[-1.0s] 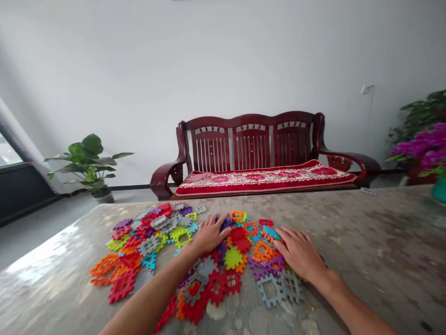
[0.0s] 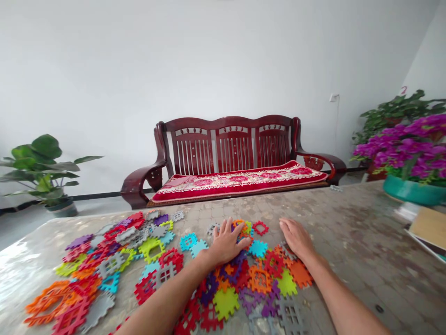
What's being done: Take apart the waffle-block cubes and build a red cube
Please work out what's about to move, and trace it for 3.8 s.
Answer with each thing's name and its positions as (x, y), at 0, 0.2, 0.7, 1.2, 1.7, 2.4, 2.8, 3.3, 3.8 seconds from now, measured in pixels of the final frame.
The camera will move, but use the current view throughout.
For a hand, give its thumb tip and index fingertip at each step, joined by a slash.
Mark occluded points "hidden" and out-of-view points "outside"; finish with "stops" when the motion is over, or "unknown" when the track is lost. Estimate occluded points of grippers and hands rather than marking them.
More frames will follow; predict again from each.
pile of colorful waffle blocks: (202, 270) (205, 272) (196, 279) (206, 275) (215, 269) (212, 272) (210, 274) (210, 273) (212, 270)
left hand: (250, 240)/(244, 225) (264, 243)/(260, 228) (195, 245)/(200, 231) (226, 236)/(226, 230) (179, 213)/(176, 207) (160, 221)/(156, 214) (164, 231)/(160, 222) (163, 226)/(164, 222) (165, 222)/(165, 219)

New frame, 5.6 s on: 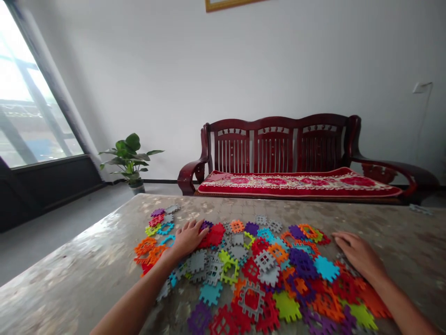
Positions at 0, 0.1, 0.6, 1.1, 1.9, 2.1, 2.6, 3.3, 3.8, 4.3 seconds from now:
pile of colorful waffle blocks: (254, 268) (255, 269) (262, 273) (265, 273) (262, 276) (267, 276) (262, 276) (262, 270) (261, 270) (263, 274)
small orange waffle block: (237, 226) (238, 225) (247, 218) (244, 214) stops
left hand: (209, 230)/(207, 222) (214, 231)/(211, 222) (244, 235)/(239, 223) (264, 224)/(262, 214) (220, 243)/(217, 231) (226, 239)/(227, 226) (164, 235)/(163, 229) (173, 207)/(167, 203) (181, 214)/(179, 208) (198, 219)/(195, 215)

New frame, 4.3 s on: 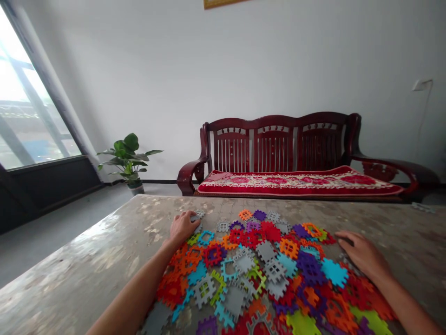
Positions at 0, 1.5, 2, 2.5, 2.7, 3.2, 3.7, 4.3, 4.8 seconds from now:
pile of colorful waffle blocks: (265, 274) (270, 276) (263, 278) (267, 279) (268, 277) (274, 279) stops
left hand: (198, 220)/(195, 215) (226, 210)/(232, 210) (172, 229)/(177, 224) (200, 225)/(200, 222) (203, 219)/(202, 215) (218, 212)/(223, 206) (224, 231)/(222, 219) (231, 223)/(230, 211) (223, 214)/(223, 211)

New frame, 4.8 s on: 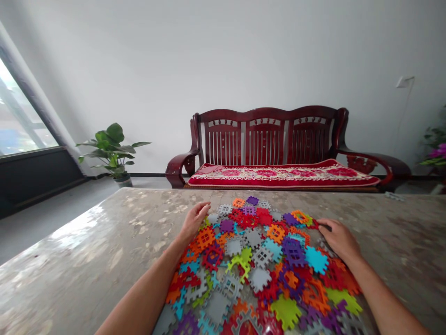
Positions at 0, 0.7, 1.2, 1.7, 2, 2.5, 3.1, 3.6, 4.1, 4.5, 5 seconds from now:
pile of colorful waffle blocks: (258, 266) (259, 264) (259, 263) (257, 262) (258, 261) (255, 261) (256, 258) (255, 257) (255, 259) (252, 255) (247, 250)
left hand: (210, 205)/(210, 203) (214, 216)/(212, 206) (215, 224)/(218, 214) (216, 215)/(216, 207) (218, 216)/(218, 204) (222, 223)/(225, 217) (220, 220)/(221, 218) (219, 218)/(222, 217) (218, 218)/(222, 218) (218, 219)/(222, 219) (218, 219)/(223, 222)
right hand: (320, 225)/(315, 223) (321, 225)/(316, 223) (321, 225)/(316, 223) (321, 225)/(316, 222) (321, 225)/(316, 220) (310, 229)/(301, 216) (315, 221)/(309, 218) (310, 222)/(304, 217) (308, 224)/(304, 215) (304, 222)/(298, 216) (249, 208)/(249, 194)

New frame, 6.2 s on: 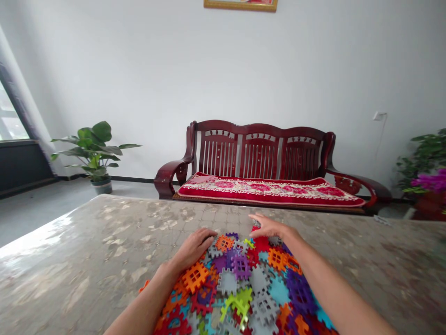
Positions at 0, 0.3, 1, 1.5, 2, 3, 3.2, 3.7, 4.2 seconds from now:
pile of colorful waffle blocks: (240, 285) (241, 285) (246, 297) (249, 300) (252, 304) (246, 322) (246, 322) (246, 318) (246, 317)
gray waffle block: hidden hidden hidden (279, 241) (277, 231) (266, 262) (268, 256) (261, 250) hidden
left hand: (214, 238)/(219, 237) (215, 238)/(219, 240) (215, 238)/(219, 240) (214, 237)/(217, 239) (209, 225)/(215, 230) (194, 233)/(195, 228) (187, 276)/(196, 250) (183, 279)/(202, 257) (198, 253)/(205, 249)
right hand: (253, 239)/(249, 218) (259, 254)/(248, 229) (258, 233)/(253, 220) (284, 257)/(272, 229) (275, 239)/(269, 227) (266, 279)/(259, 253) (267, 264)/(260, 253) (257, 259)/(254, 237) (235, 314)/(232, 258)

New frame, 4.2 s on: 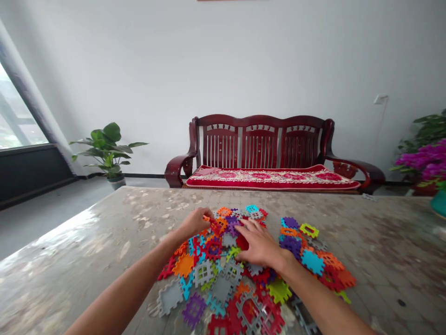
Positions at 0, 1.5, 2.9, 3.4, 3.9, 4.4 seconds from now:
handful of waffle blocks with a lime piece: hidden hidden (261, 235) (255, 220) (243, 213) (245, 213)
left hand: (207, 224)/(212, 222) (215, 239)/(220, 224) (211, 237)/(215, 225) stops
right hand: (237, 260)/(234, 226) (281, 282)/(260, 236) (268, 241)/(255, 229) (254, 224)/(248, 215) (243, 217)/(236, 208) (245, 216)/(239, 206)

